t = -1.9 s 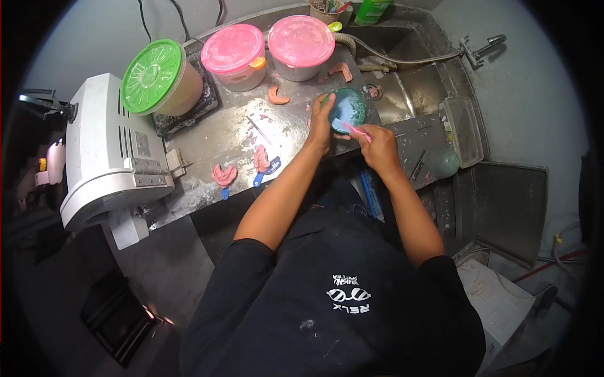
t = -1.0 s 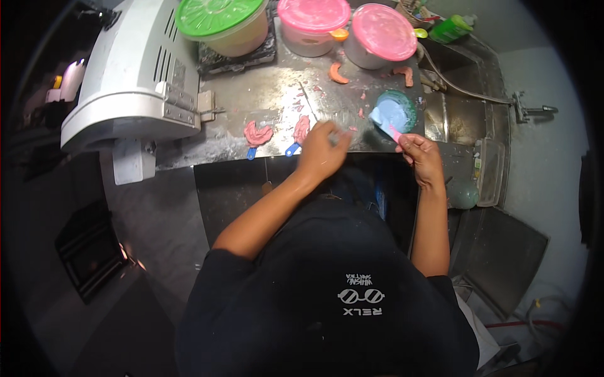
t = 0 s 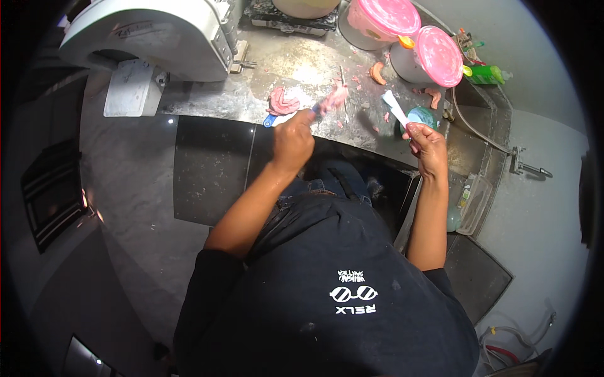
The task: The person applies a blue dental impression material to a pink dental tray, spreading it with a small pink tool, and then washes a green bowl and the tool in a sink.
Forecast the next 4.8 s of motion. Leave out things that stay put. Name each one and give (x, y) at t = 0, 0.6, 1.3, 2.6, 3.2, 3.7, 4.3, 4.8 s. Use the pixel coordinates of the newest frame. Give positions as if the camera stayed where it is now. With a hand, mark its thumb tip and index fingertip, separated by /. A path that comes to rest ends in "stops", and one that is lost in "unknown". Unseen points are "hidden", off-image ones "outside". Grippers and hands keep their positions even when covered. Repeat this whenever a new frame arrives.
pink plastic spatula: (399, 114) (415, 130) (403, 125) (344, 135) (342, 132) (340, 131) (337, 133) (348, 128)
blue dental tray with partial pink impression: (332, 100) (326, 72) (317, 111) (322, 131) (323, 128) (325, 127) (328, 127) (330, 127)
left hand: (306, 114)/(309, 107) (300, 95)/(305, 67) (304, 118)/(306, 120) (316, 137)/(321, 147) (317, 138)/(322, 148) (317, 136)/(323, 145) stops
right hand: (410, 122)/(405, 124) (425, 136)/(419, 137) (415, 134)/(409, 135) (353, 138)/(353, 141) (352, 138)/(355, 141) (349, 137)/(355, 139) (343, 143)/(351, 144) (358, 136)/(363, 137)

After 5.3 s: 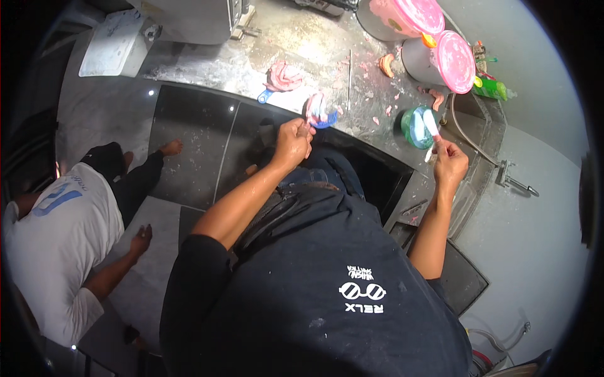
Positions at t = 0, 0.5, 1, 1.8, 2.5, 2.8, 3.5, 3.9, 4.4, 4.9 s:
pink plastic spatula: (433, 129) (431, 139) (423, 138) (426, 134) (369, 122) (341, 124) (340, 123) (352, 114) (362, 108) (398, 113)
blue dental tray with partial pink impression: (320, 112) (315, 116) (315, 110) (399, 101) (338, 104) (317, 115) (317, 112) (331, 110) (339, 106) (357, 97)
left hand: (307, 118)/(311, 129) (303, 119)/(307, 130) (304, 117)/(308, 128) (388, 110)/(388, 120) (330, 113)/(332, 124) (310, 124)/(313, 134) (309, 120)/(313, 131) (320, 119)/(320, 129) (329, 116)/(328, 125) (346, 106)/(347, 118)
right hand: (438, 133)/(438, 141) (438, 141)/(441, 143) (427, 136)/(429, 137) (431, 141)/(430, 139) (380, 130)/(381, 130) (352, 132)/(355, 132) (348, 134)/(351, 133) (358, 127)/(362, 125) (367, 122)/(372, 121) (410, 128)/(408, 126)

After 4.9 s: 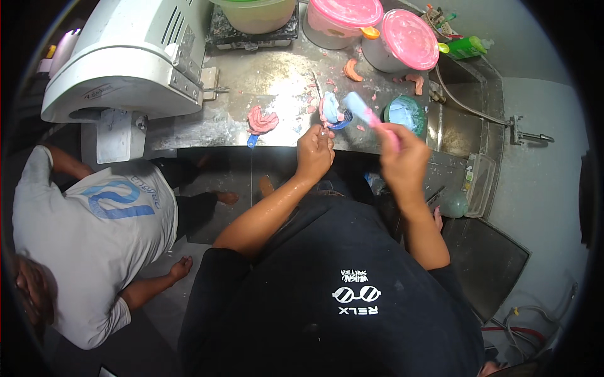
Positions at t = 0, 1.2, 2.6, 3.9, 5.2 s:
pink plastic spatula: (369, 116) (394, 110) (415, 126) (421, 127) (316, 148)
blue dental tray with partial pink impression: (333, 113) (382, 95) (210, 136) stops
blue dental tray with full pink impression: (261, 121) (261, 121) (261, 121) (257, 127) (289, 141)
left hand: (327, 125)/(332, 136) (370, 107)/(374, 116) (209, 143)/(214, 146) (244, 144)/(251, 148) (276, 148)/(283, 156)
right hand: (385, 127)/(384, 125) (401, 126)/(404, 121) (420, 128)/(422, 130) (431, 133)/(428, 133) (332, 151)/(333, 147)

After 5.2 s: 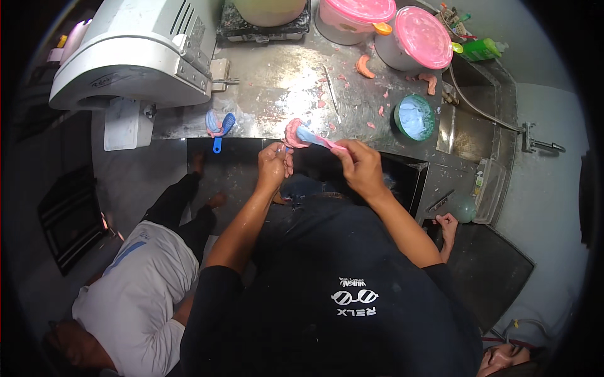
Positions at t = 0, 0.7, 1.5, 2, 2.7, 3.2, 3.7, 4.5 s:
pink plastic spatula: (323, 142) (313, 145) (407, 115) (431, 124) (431, 124) (427, 128) (425, 129) (421, 131)
blue dental tray with full pink impression: (296, 135) (297, 136) (294, 129) (293, 134) (289, 128) (290, 133) (282, 136) (281, 128)
left hand: (284, 142)/(290, 149) (286, 141)/(292, 149) (283, 140)/(289, 146) (280, 137)/(286, 145) (279, 139)/(284, 146) (278, 137)/(284, 144) (270, 139)/(278, 145) (270, 139)/(277, 147)
right hand: (339, 146)/(340, 142) (325, 152)/(327, 146) (417, 128)/(414, 127) (439, 128)/(438, 130) (439, 129)/(439, 129) (438, 131)/(437, 130) (436, 130)/(436, 129) (429, 137)/(425, 139)

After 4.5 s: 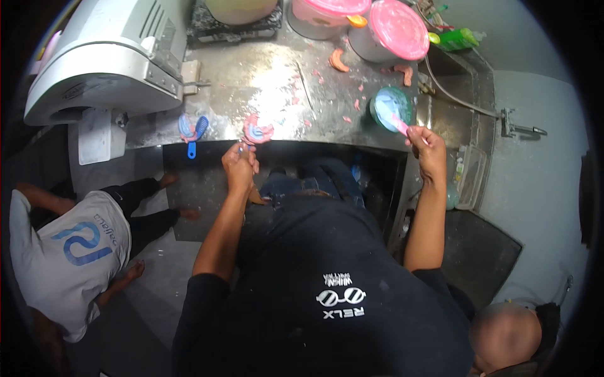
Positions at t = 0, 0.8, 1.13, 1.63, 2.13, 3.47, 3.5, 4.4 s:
pink plastic spatula: (400, 125) (270, 132) (270, 130) (327, 108) (404, 118) (271, 134) (272, 135) (406, 112)
left hand: (247, 142)/(254, 150) (255, 142)/(262, 146) (255, 140)/(262, 144) (253, 139)/(260, 145) (241, 143)/(249, 147) (268, 145)/(275, 149) stops
right hand: (409, 131)/(405, 133) (272, 140)/(284, 147) (272, 140)/(283, 147) (342, 112)/(342, 115) (411, 119)/(414, 123) (277, 145)/(287, 147) (277, 146)/(287, 147) (412, 118)/(412, 120)

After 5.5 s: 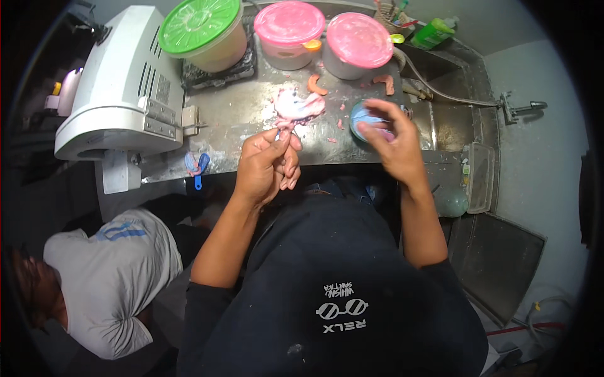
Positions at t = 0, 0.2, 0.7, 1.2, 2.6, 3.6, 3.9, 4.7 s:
blue dental tray with full pink impression: (298, 106) (351, 82) (389, 72) (411, 84) (254, 165) (254, 168) (251, 168) (247, 164)
left hand: (283, 127)/(294, 143) (321, 107)/(335, 132) (358, 86)/(412, 127) (445, 173)/(447, 158) (248, 174)/(250, 168) (252, 177)/(249, 171) (250, 179)/(246, 175) (243, 173)/(240, 171)
right hand: (362, 124)/(372, 103) (362, 119)/(363, 80) (427, 70)/(394, 68) (451, 88)/(405, 77) (347, 160)/(345, 143) (383, 147)/(382, 134) (402, 132)/(416, 123) (389, 137)/(391, 136)

